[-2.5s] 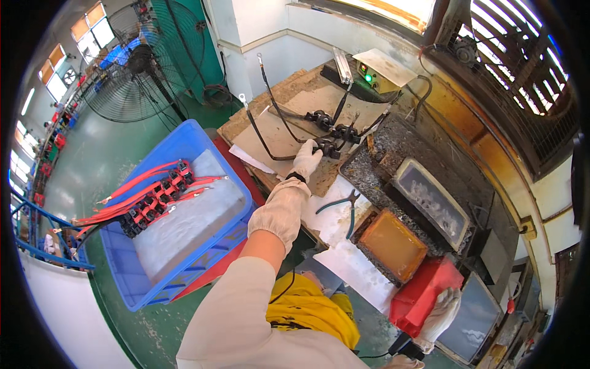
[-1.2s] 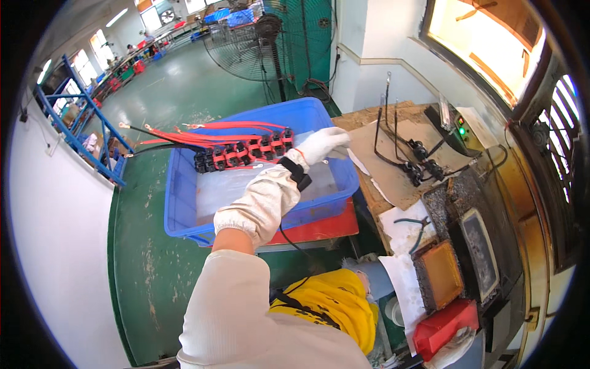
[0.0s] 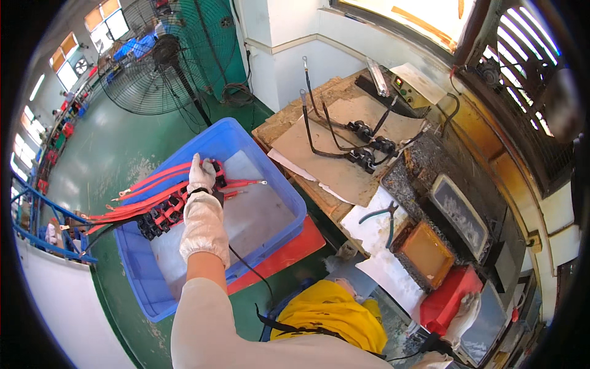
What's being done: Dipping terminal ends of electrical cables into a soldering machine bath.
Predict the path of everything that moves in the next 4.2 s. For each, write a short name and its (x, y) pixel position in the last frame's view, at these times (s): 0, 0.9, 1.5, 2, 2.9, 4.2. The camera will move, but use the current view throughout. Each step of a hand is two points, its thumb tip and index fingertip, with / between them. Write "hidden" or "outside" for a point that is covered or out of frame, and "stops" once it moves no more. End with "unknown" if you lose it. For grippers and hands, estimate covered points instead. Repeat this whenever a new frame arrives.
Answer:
red cable assembly with black core: (215, 171) (290, 238) (409, 321) (411, 311) (434, 319) (415, 329)
left hand: (195, 155)/(198, 154) (157, 213)/(200, 229) (387, 309)/(386, 316) (388, 319)/(387, 322) (414, 329)/(428, 317) (385, 274)/(386, 261)
right hand: (476, 299)/(476, 290) (424, 294)/(424, 285) (399, 321)/(408, 303) (432, 328)/(422, 314) (407, 315)/(431, 296) (429, 344)/(434, 316)

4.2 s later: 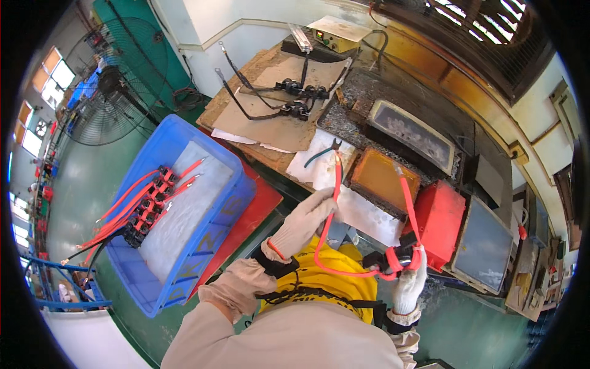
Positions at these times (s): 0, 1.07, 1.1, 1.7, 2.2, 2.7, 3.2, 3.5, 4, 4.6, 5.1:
red cable assembly with black core: (395, 260) (400, 244) (400, 243) (398, 238) (399, 240) (421, 211) (431, 177) (447, 187) stops
left hand: (333, 202)/(337, 193) (356, 236)/(364, 219) (356, 235)/(364, 218) (356, 228)/(363, 214) (356, 230)/(363, 216) (360, 213)/(359, 192) (393, 189)/(384, 160) (411, 190)/(406, 165) (415, 185)/(412, 171) (416, 179)/(414, 171) (416, 176)/(414, 171)
right hand: (412, 273)/(415, 243) (417, 245)/(413, 233) (416, 244)/(412, 232) (412, 240)/(409, 231) (412, 241)/(408, 232) (425, 217)/(426, 202) (440, 185)/(439, 168) (452, 192)/(454, 180) (456, 189)/(455, 181) stops

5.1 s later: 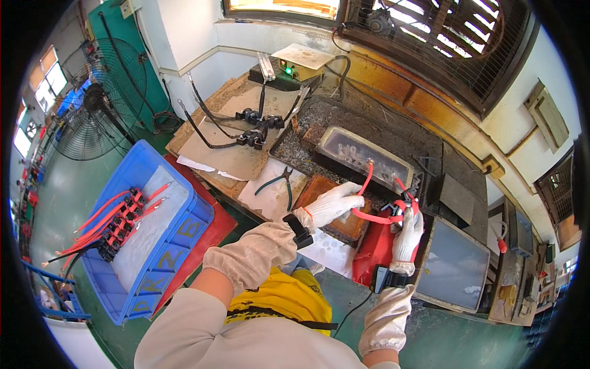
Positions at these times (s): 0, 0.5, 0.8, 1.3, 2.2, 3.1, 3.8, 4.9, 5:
red cable assembly with black core: (400, 208) (400, 207) (400, 207) (400, 207) (401, 207) (402, 207) (406, 214) (401, 227) (405, 229)
right hand: (411, 207)/(408, 205) (410, 206)/(406, 208) (410, 206)/(405, 209) (411, 206)/(406, 209) (411, 207)/(406, 209) (413, 206)/(406, 208) (417, 215)/(412, 214) (401, 240)/(414, 224) (400, 241)/(416, 226)

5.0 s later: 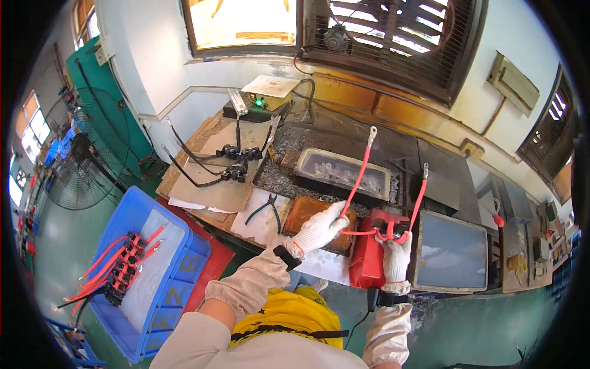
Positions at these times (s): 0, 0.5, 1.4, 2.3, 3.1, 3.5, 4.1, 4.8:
red cable assembly with black core: (391, 229) (395, 230) (408, 229) (251, 187) (244, 187) (249, 183) (245, 182) (232, 182)
left hand: (343, 220)/(343, 202) (344, 214)/(342, 198) (398, 232)/(389, 222) (242, 190)/(236, 186) (235, 187)/(232, 184) (239, 180)/(238, 178) (234, 178)/(233, 175) (203, 179)/(206, 175)
right hand: (389, 241)/(402, 223) (392, 239)/(406, 224) (399, 240)/(410, 224) (400, 232)/(400, 221) (402, 234)/(403, 223) (403, 234)/(404, 224) (405, 234)/(405, 224) (409, 229)/(406, 218)

